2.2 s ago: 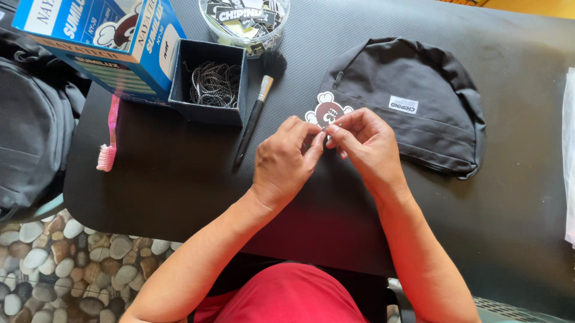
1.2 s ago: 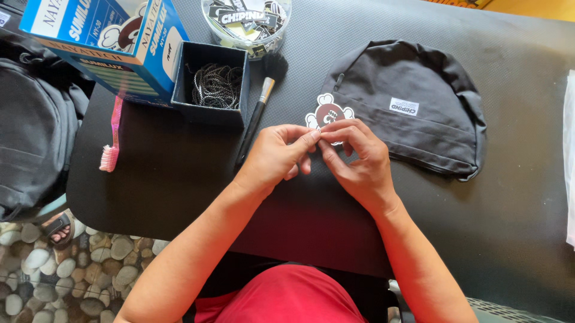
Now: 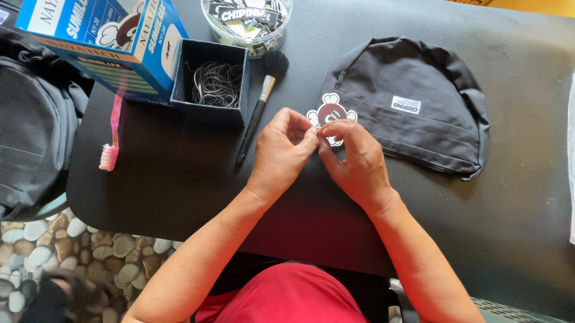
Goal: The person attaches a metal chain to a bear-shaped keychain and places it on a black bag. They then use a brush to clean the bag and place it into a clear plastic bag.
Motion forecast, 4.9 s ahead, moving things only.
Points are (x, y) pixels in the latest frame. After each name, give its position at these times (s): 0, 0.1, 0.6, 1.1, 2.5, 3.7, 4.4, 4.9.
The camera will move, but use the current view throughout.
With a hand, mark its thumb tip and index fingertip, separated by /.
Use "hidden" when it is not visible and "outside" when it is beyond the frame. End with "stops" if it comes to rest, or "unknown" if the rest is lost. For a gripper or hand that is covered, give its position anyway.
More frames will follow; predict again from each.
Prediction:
left hand: (311, 130)/(309, 127) (311, 129)/(304, 124) (310, 129)/(300, 119) (317, 129)/(307, 122) (317, 125)/(310, 119) (318, 127)/(316, 121) (320, 136)/(320, 133) (317, 137)/(313, 135)
right hand: (320, 136)/(324, 134) (323, 136)/(328, 131) (322, 136)/(334, 126) (323, 135)/(325, 128) (334, 128)/(328, 122) (324, 136)/(327, 126) (325, 135)/(328, 127) (327, 132)/(331, 125)

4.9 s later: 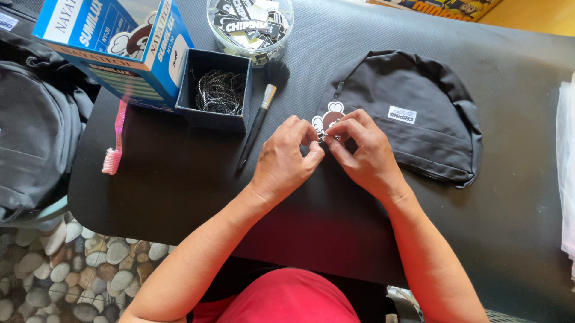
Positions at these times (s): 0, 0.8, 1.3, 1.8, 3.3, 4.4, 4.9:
bear-shaped tag with metal chain: (333, 123) (336, 122) (335, 122) (335, 124) (336, 129) (357, 132) (357, 132)
left hand: (316, 144)/(313, 142) (323, 142)/(325, 127) (321, 141)/(326, 133) (319, 141)/(319, 139) (315, 146)/(316, 131) (326, 152)/(324, 129) (330, 153)/(327, 131)
right hand: (326, 139)/(330, 133) (327, 141)/(328, 132) (328, 140)/(331, 132) (327, 140)/(330, 134) (336, 132)/(346, 107) (450, 112)/(479, 106) (455, 115)/(478, 109)

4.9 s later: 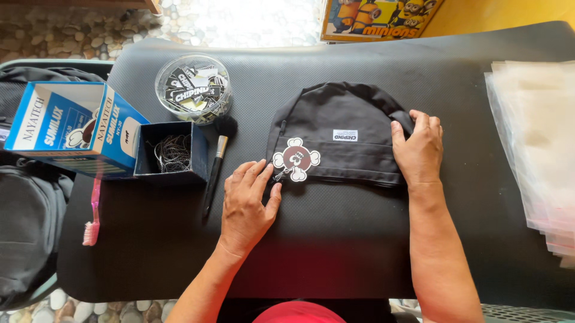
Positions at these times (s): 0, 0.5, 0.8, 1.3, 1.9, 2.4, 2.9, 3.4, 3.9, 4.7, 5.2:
black makeup brush: (217, 165) (217, 165) (217, 165) (217, 157) (219, 173) (383, 97) (358, 115) (466, 98) (377, 131) (385, 133) (445, 155)
left hand: (279, 185)/(272, 167) (279, 187)/(274, 170) (281, 188)/(277, 171) (291, 197)/(276, 166) (279, 192)/(270, 180) (292, 191)/(276, 167) (289, 140)/(282, 126) (284, 138)/(279, 125) stops
right hand: (395, 124)/(413, 114) (410, 120)/(415, 107) (319, 148)/(311, 134) (241, 191)/(254, 176) (224, 173)/(217, 162) (373, 102)/(373, 97) (385, 111)/(382, 107) (464, 88)/(464, 92) (409, 118)/(403, 119) (416, 128)/(412, 127) (461, 162)/(461, 160)

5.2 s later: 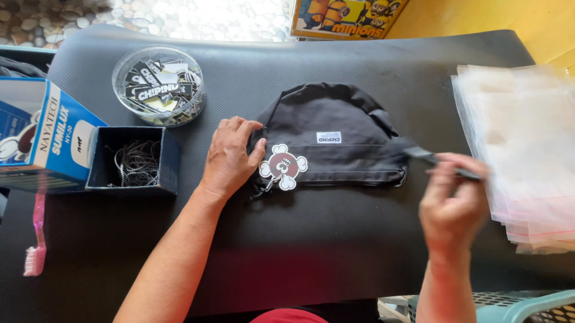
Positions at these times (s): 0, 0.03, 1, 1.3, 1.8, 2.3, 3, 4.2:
black makeup brush: (435, 160) (459, 160) (366, 102) (334, 97) (336, 99) (304, 133) (355, 98) (407, 156)
left hand: (262, 142)/(259, 129) (262, 142)/(259, 129) (263, 143)/(257, 126) (263, 141)/(256, 125) (241, 133)/(245, 116) (239, 125)/(240, 111) (263, 142)/(255, 126) (261, 141)/(255, 128)
right hand: (446, 165)/(445, 163) (468, 165)/(468, 162) (364, 114)/(364, 104) (337, 111)/(336, 100) (332, 111)/(331, 103) (328, 122)/(323, 117) (348, 103)/(349, 98) (419, 159)/(418, 155)

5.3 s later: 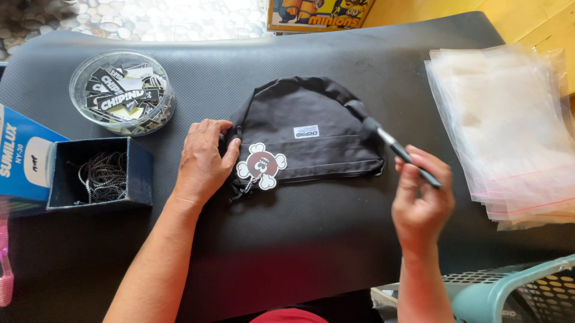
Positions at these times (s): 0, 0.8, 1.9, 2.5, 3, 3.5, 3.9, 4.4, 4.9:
bear-shaped tag with metal chain: (261, 165) (261, 165) (261, 165) (261, 165) (272, 160) (255, 162) (273, 173) (303, 191) (349, 198)
small black zippered bag: (307, 131) (307, 131) (307, 131) (307, 131) (304, 132) (311, 132) (338, 111) (272, 114) (303, 137)
black makeup brush: (399, 151) (311, 95) (313, 155) (447, 187) (395, 155) (410, 171) (405, 180) (363, 206) (392, 144)
left hand: (236, 141)/(229, 129) (235, 140)/(229, 128) (227, 132)/(219, 118) (243, 144)/(234, 129) (299, 195)/(287, 169) (304, 186)/(294, 162) (292, 145)/(289, 129) (273, 145)/(278, 144) (302, 206)/(303, 194)
right hand: (419, 166)/(422, 159) (318, 102)/(318, 93) (340, 151)/(336, 144) (483, 188)/(472, 188) (374, 151)/(385, 153) (389, 132)/(392, 141) (419, 118)/(402, 130) (331, 165)/(346, 146) (382, 142)/(384, 138)

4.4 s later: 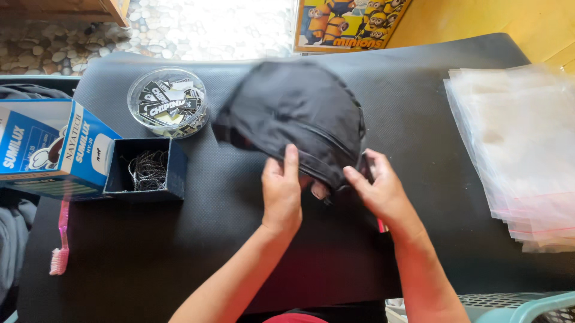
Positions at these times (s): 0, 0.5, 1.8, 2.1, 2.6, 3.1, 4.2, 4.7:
bear-shaped tag with metal chain: (319, 189) (359, 195) stops
small black zippered bag: (295, 124) (323, 146) (317, 145) stops
black makeup brush: (378, 214) (408, 155) (317, 196) (352, 174) (299, 165) (355, 110) (395, 90) (316, 136)
left hand: (294, 150)/(299, 150) (318, 207)/(319, 196) (267, 186)/(264, 170) (268, 186)/(257, 166) (270, 186)/(259, 171) stops
right hand: (348, 172)/(363, 156) (398, 153)/(401, 149) (323, 205)/(322, 190) (350, 182)/(349, 170) (311, 168)/(305, 157) (340, 113)/(341, 105) (397, 79)/(401, 91) (323, 121)/(321, 127)

